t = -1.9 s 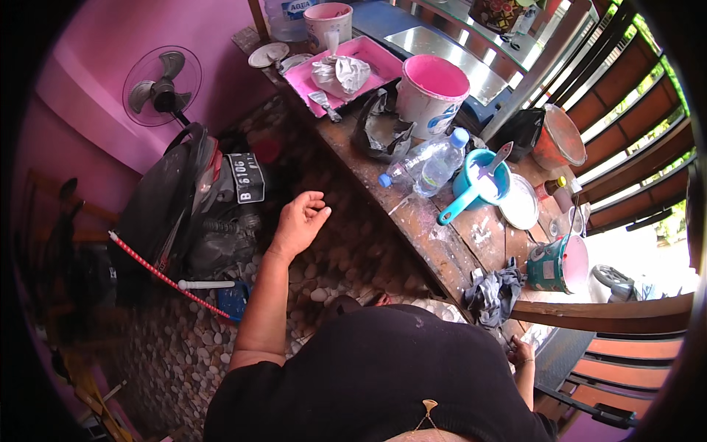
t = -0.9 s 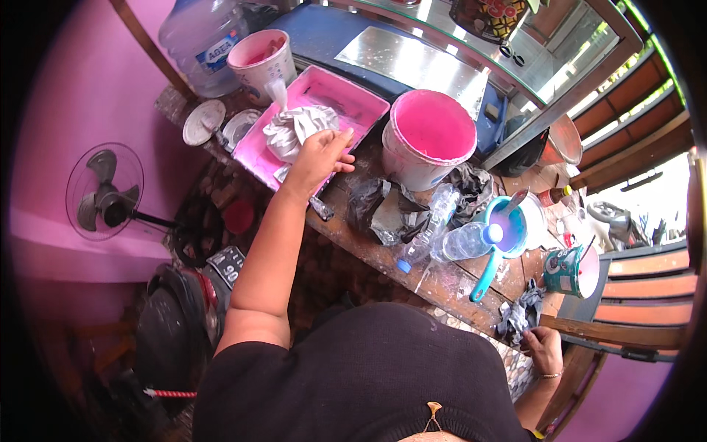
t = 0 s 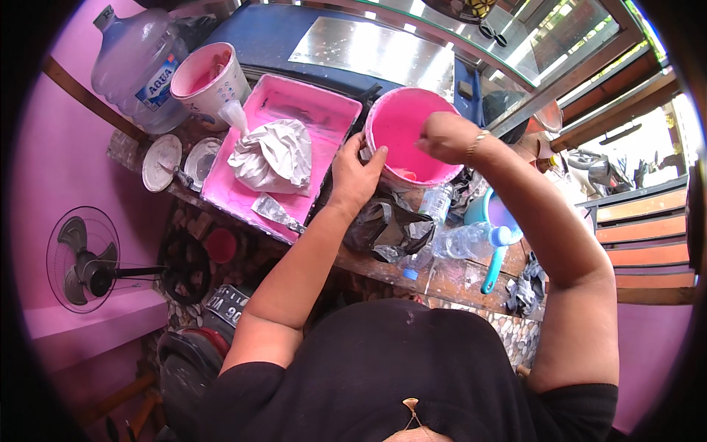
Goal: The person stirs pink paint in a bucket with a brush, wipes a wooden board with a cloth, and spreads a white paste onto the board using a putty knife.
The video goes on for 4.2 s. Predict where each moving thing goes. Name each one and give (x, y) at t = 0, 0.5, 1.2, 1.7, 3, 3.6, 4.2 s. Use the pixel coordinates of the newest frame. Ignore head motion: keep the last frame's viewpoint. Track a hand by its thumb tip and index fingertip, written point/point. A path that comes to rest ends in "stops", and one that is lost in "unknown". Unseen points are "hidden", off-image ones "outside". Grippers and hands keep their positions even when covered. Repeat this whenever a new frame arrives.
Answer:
wooden-handled paintbrush: (407, 175) (407, 174) hidden hidden hidden hidden (423, 142)
left hand: (385, 150)/(375, 135) (380, 155)/(366, 140) (390, 157)/(374, 141) (388, 159)/(372, 142) (387, 150)/(367, 132) (390, 140)/(365, 125) (185, 97)/(193, 110)
right hand: (420, 145)/(426, 143) (402, 172)/(405, 171) (396, 142)/(417, 145) (397, 155)/(403, 154) (411, 148)/(418, 151) (408, 144)/(415, 143) (462, 148)/(465, 151)

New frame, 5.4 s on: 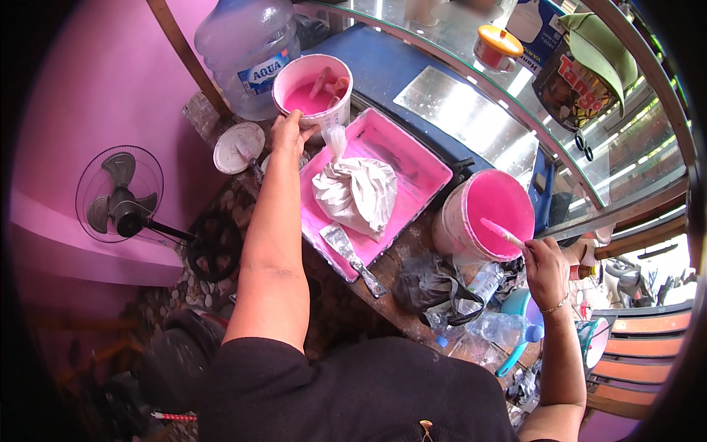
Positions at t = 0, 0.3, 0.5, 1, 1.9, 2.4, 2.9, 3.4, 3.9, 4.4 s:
large white bucket of pink paint: (486, 217) (486, 217) (486, 217) (486, 217) (486, 217) (486, 217) (489, 227) (540, 220) (556, 263) (535, 299)
wooden-handled paintbrush: (506, 234) (512, 222) (519, 214) (517, 219) (528, 224) (535, 233) (538, 238) (520, 234) (480, 250) (481, 264)
small printed white paint bucket: (314, 97) (308, 96) (312, 93) (318, 93) (346, 91) stops
left hand: (301, 109)/(297, 109) (298, 107)/(295, 105) (292, 103)/(292, 102) (290, 99)/(294, 101) (287, 104)/(278, 106) (446, 188)/(435, 187) (453, 209)/(444, 208) (489, 170)/(481, 167) (462, 188)/(458, 198) (454, 207)/(441, 203)
right hand: (529, 250)/(531, 247) (537, 238)/(539, 235) (545, 228)/(545, 225) (540, 221)/(542, 221) (574, 221)/(567, 229) (581, 244)/(568, 249) (575, 264)/(566, 260) (558, 253)/(548, 252) (524, 248)/(512, 249) (530, 258)/(513, 261)

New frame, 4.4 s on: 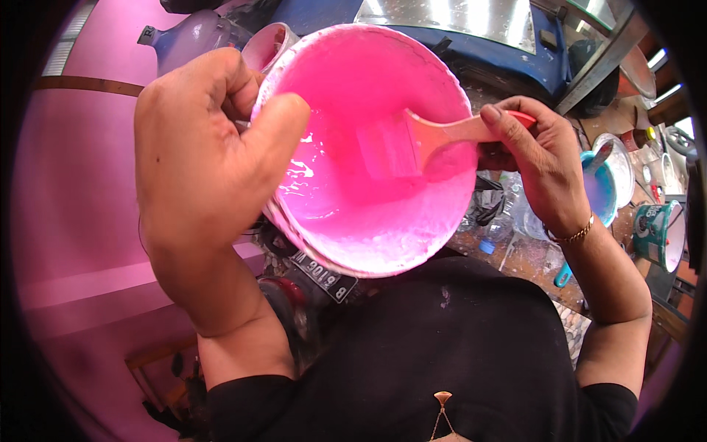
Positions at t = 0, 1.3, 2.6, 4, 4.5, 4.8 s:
large white bucket of pink paint: (365, 150) (457, 75) (477, 118) stops
wooden-handled paintbrush: (426, 137) (466, 51) (505, 105) (274, 55) (272, 54) (277, 51)
left hand: (255, 101)/(251, 105) (400, 62)/(392, 78) (379, 141)/(379, 147) (253, 150)/(258, 148) (258, 142)/(262, 142) (253, 138)/(258, 138)
right hand: (492, 106)/(483, 121) (490, 34)/(495, 30) (539, 88)/(542, 81) (262, 38)/(268, 31) (269, 41)/(267, 36) (270, 40)/(276, 31)

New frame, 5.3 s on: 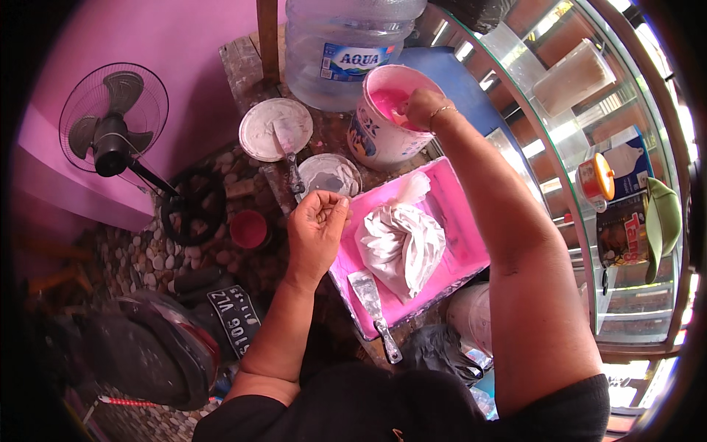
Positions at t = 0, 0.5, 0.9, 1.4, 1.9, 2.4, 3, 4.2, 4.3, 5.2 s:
wooden-handled paintbrush: (399, 114) (397, 111) (396, 109) (394, 107) (388, 102) (382, 98) hidden (409, 76) (411, 76) (383, 93)
left hand: (342, 200)/(343, 201) (333, 194)/(334, 195) (324, 197)/(325, 200) (328, 198)/(329, 198) (320, 194)/(322, 195) (309, 193)/(312, 194) unknown
right hand: (400, 109)/(413, 104) (386, 116)/(391, 109) (396, 104)/(400, 97) (398, 99)/(407, 93) (406, 91)/(410, 88) (398, 79)/(406, 80) (407, 107)/(413, 105) (403, 100)/(410, 88) (409, 108)/(412, 98) (447, 100)/(457, 100)

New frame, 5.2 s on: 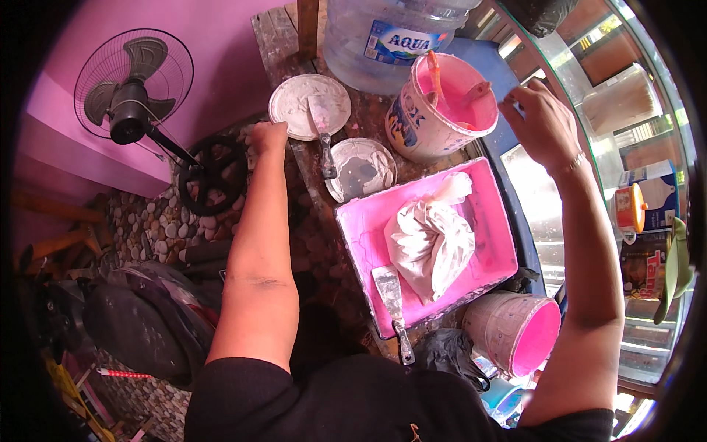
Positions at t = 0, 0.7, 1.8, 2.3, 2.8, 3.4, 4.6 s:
round lid caked with white putty: (309, 107) (306, 89) (304, 53) (280, 102) (287, 119) (310, 111) (332, 132)
left hand: (286, 117)/(276, 125) (284, 106)/(271, 100) (262, 81)/(250, 74) (234, 127)/(236, 120) (250, 138)/(251, 133) (272, 109)/(269, 122) (457, 328)/(451, 313)
right hand: (506, 104)/(513, 105) (579, 227)/(585, 217) (574, 284)/(579, 276) (556, 302)/(560, 293) (536, 314)/(541, 299) (576, 409)/(584, 396) outside

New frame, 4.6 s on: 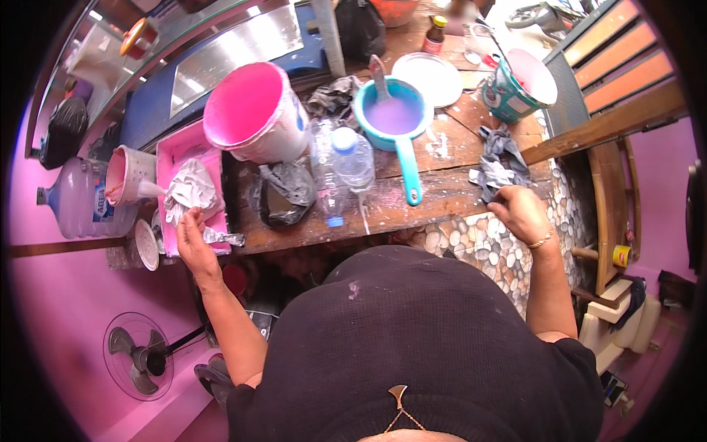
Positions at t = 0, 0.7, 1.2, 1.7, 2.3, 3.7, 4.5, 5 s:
large white plastic bucket lid: (428, 81) (428, 81) (411, 82) (449, 95) (460, 142) (224, 83) (254, 94) (259, 98)
left hand: (184, 216)/(196, 209) (186, 236)/(180, 231) (188, 295)/(176, 294) (201, 268)/(188, 264) (216, 227)/(199, 218) (187, 118)/(204, 123) (223, 117)/(219, 123) (218, 114)/(216, 122)
right hand: (495, 206)/(502, 203) (451, 100)/(455, 101) (441, 82)/(448, 84) (472, 105)/(475, 97) (486, 171)/(483, 157) (242, 92)/(241, 87) (229, 145)/(234, 138) (268, 71)/(293, 72)

